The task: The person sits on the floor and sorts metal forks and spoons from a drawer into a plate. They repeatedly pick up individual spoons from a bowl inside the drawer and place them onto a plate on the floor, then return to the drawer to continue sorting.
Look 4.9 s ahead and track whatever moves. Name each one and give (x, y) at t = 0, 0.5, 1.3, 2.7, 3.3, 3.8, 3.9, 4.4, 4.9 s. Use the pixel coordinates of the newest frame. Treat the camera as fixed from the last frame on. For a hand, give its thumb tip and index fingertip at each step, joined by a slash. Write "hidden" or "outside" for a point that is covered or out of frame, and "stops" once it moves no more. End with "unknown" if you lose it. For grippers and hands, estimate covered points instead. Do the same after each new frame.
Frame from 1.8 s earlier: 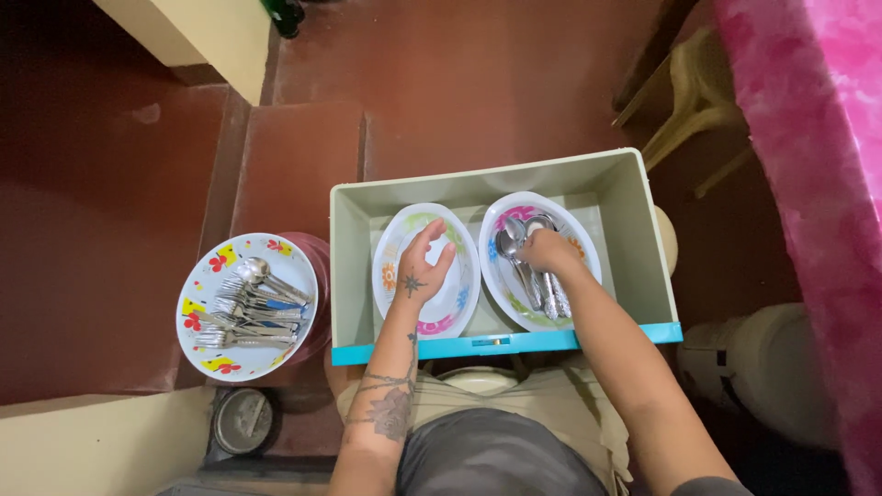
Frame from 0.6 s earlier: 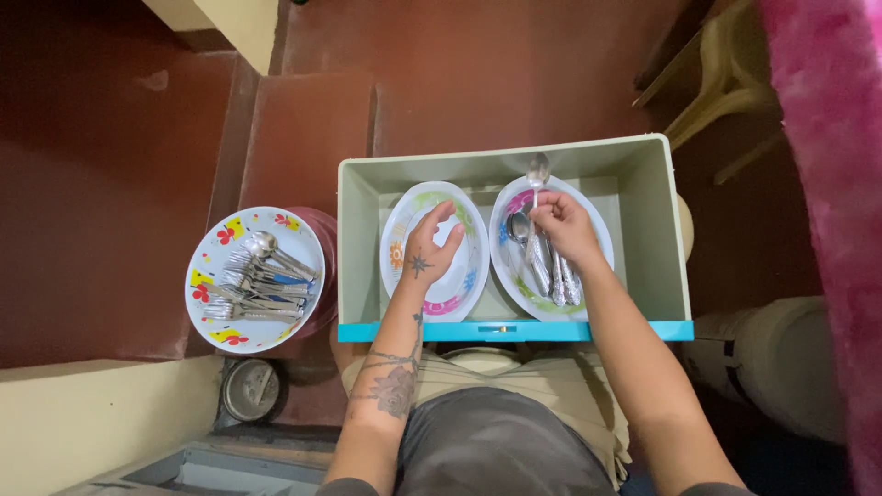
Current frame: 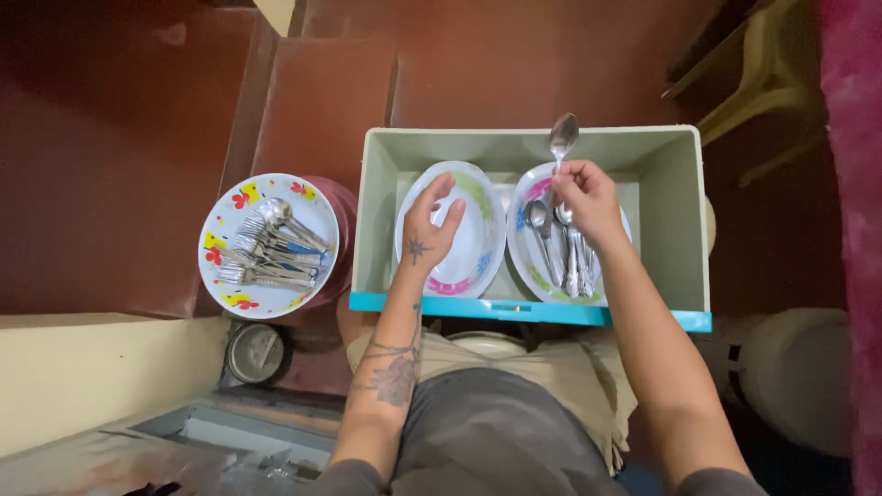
metal spoon: (557, 168) (496, 164) (295, 195) (301, 224) stops
left hand: (462, 204)/(448, 177) (403, 212)/(385, 188) (227, 279)/(198, 271) (238, 279)/(212, 270) (263, 262)/(235, 249) (346, 219)/(316, 196) (366, 209)/(338, 183) (471, 175)/(456, 141) (514, 188)/(509, 163)
right hand: (554, 179)/(558, 172) (495, 165)/(499, 161) (298, 194)/(304, 191) (299, 215)/(302, 210) (325, 193)/(322, 182) (402, 189)/(399, 169) (420, 187)/(416, 158) (516, 179)/(520, 136) (576, 202)/(568, 200)

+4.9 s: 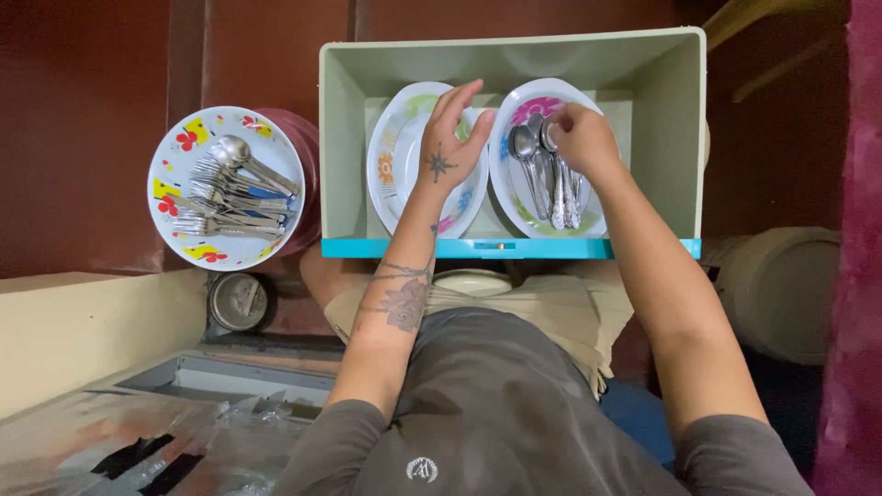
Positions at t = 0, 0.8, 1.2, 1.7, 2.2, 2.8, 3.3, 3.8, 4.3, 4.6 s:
metal spoon: hidden hidden hidden hidden (543, 118) (526, 79) (430, 75) (320, 93) (252, 119) (248, 131)
left hand: (489, 115)/(482, 84) (497, 119)/(496, 92) (496, 117)/(492, 90) (494, 121)/(489, 88) (486, 120)/(476, 89) (462, 104)/(445, 64) (358, 112)/(327, 73) (242, 156)/(198, 131) (160, 209)/(122, 200) (155, 222)/(124, 216)
right hand: (559, 128)/(550, 126) (528, 170)/(539, 172) (535, 167)/(541, 167) (539, 153)/(542, 164) (544, 123)/(549, 109) (526, 80)/(528, 76) (428, 75)/(428, 71) (320, 94)/(321, 90) (250, 121)/(253, 119) (242, 130)/(251, 131)

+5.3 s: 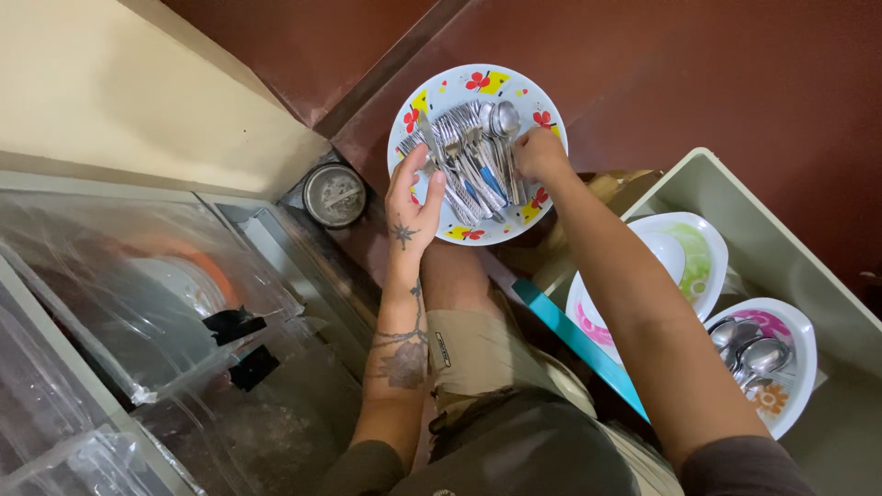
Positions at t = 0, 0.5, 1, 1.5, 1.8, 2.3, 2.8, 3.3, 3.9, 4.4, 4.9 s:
left hand: (441, 174)/(423, 148) (453, 176)/(435, 147) (492, 182)/(474, 148) (550, 207)/(541, 170) (611, 233)/(608, 192) (723, 303)/(744, 262) (776, 365)/(798, 334) (749, 350)/(770, 327) (753, 351)/(771, 328) (748, 355)/(766, 329) (743, 352)/(759, 326)
right hand: (512, 155)/(510, 157) (525, 159)/(519, 158) (555, 156)/(558, 144) (611, 199)/(631, 160) (680, 255)/(709, 215) (786, 340)/(841, 312) (821, 394)/(849, 369) (714, 362)/(707, 361) (720, 370)/(717, 368) (725, 373)/(717, 371) (761, 374)/(745, 371)

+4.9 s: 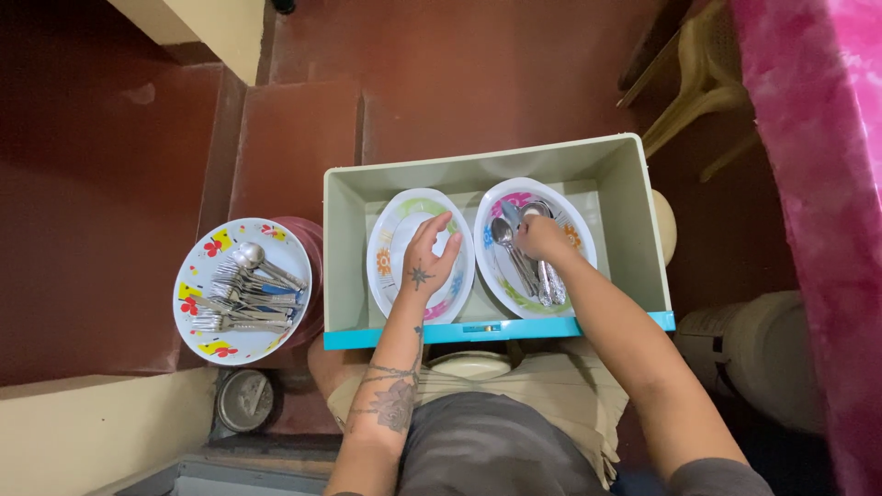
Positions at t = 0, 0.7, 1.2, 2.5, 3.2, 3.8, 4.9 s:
metal spoon: (525, 240) (516, 216) (511, 195) (273, 216) (273, 256) (283, 259) (274, 264)
left hand: (459, 236)/(451, 214) (455, 235)/(448, 214) (443, 229)/(429, 206) (204, 295)/(169, 290) (182, 304)/(156, 300) (193, 302)/(167, 298) (194, 304)/(166, 300)
right hand: (523, 231)/(525, 238) (513, 215)/(512, 206) (510, 198)/(514, 192) (273, 217)/(274, 212) (272, 250)/(276, 250) (284, 258)/(285, 258) (279, 248)/(279, 246)

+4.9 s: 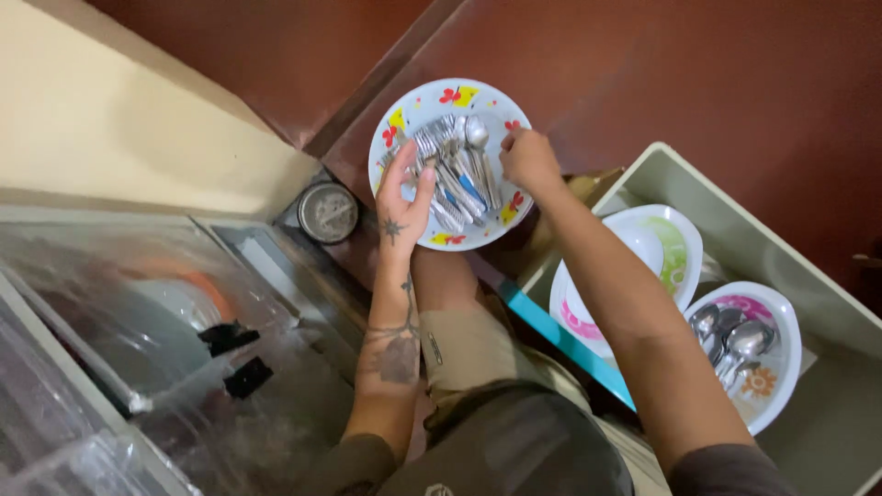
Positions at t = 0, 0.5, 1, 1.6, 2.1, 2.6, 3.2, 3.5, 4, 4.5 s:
metal spoon: hidden hidden hidden hidden hidden hidden hidden (737, 354) (807, 357) (804, 337)
left hand: (432, 171)/(410, 143) (452, 199)/(430, 168) (553, 233)/(543, 195) (700, 303)/(711, 257) (773, 362)/(791, 334) (766, 357)/(783, 331) (760, 351)/(782, 326) (754, 346)/(779, 324) (764, 348)/(787, 317) (746, 328)/(766, 292)
right hand: (505, 154)/(503, 147) (542, 185)/(543, 168) (648, 243)/(663, 217) (781, 337)/(804, 323) (804, 378)/(823, 362) (713, 357)/(708, 349) (709, 355)/(709, 348) (741, 356)/(729, 353) (793, 362)/(801, 350) (790, 335)/(796, 332)

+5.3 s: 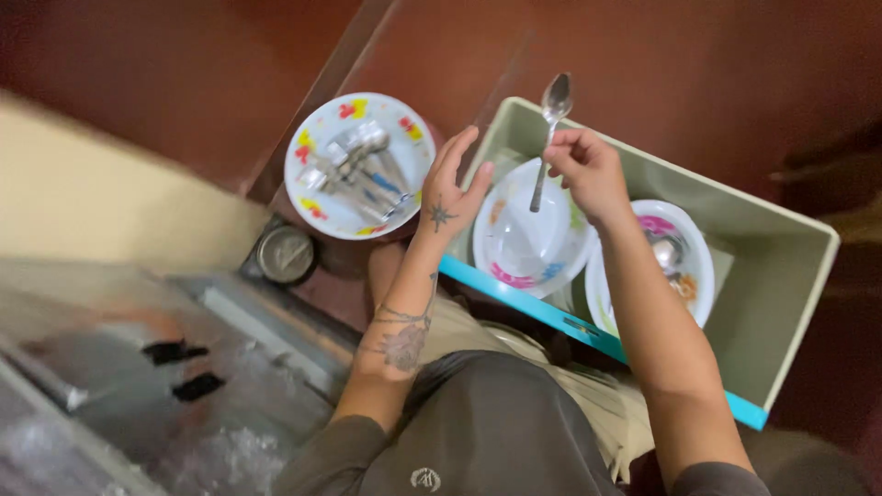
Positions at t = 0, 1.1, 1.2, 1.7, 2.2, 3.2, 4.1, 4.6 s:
metal spoon: (547, 142) (397, 142) (399, 148) (395, 155) stops
left hand: (487, 163)/(474, 128) (334, 149)/(312, 129) (338, 146)/(317, 123) (344, 149)/(326, 128) (347, 143)/(330, 121) (440, 144)/(421, 111) (607, 202)/(611, 165) (631, 230)/(637, 202)
right hand: (547, 153)/(552, 143) (403, 145)/(403, 145) (406, 150)/(405, 150) (401, 155)/(400, 157) (405, 146)/(406, 143) (489, 146)/(498, 97) (670, 233)/(717, 188) (664, 271)/(669, 256)

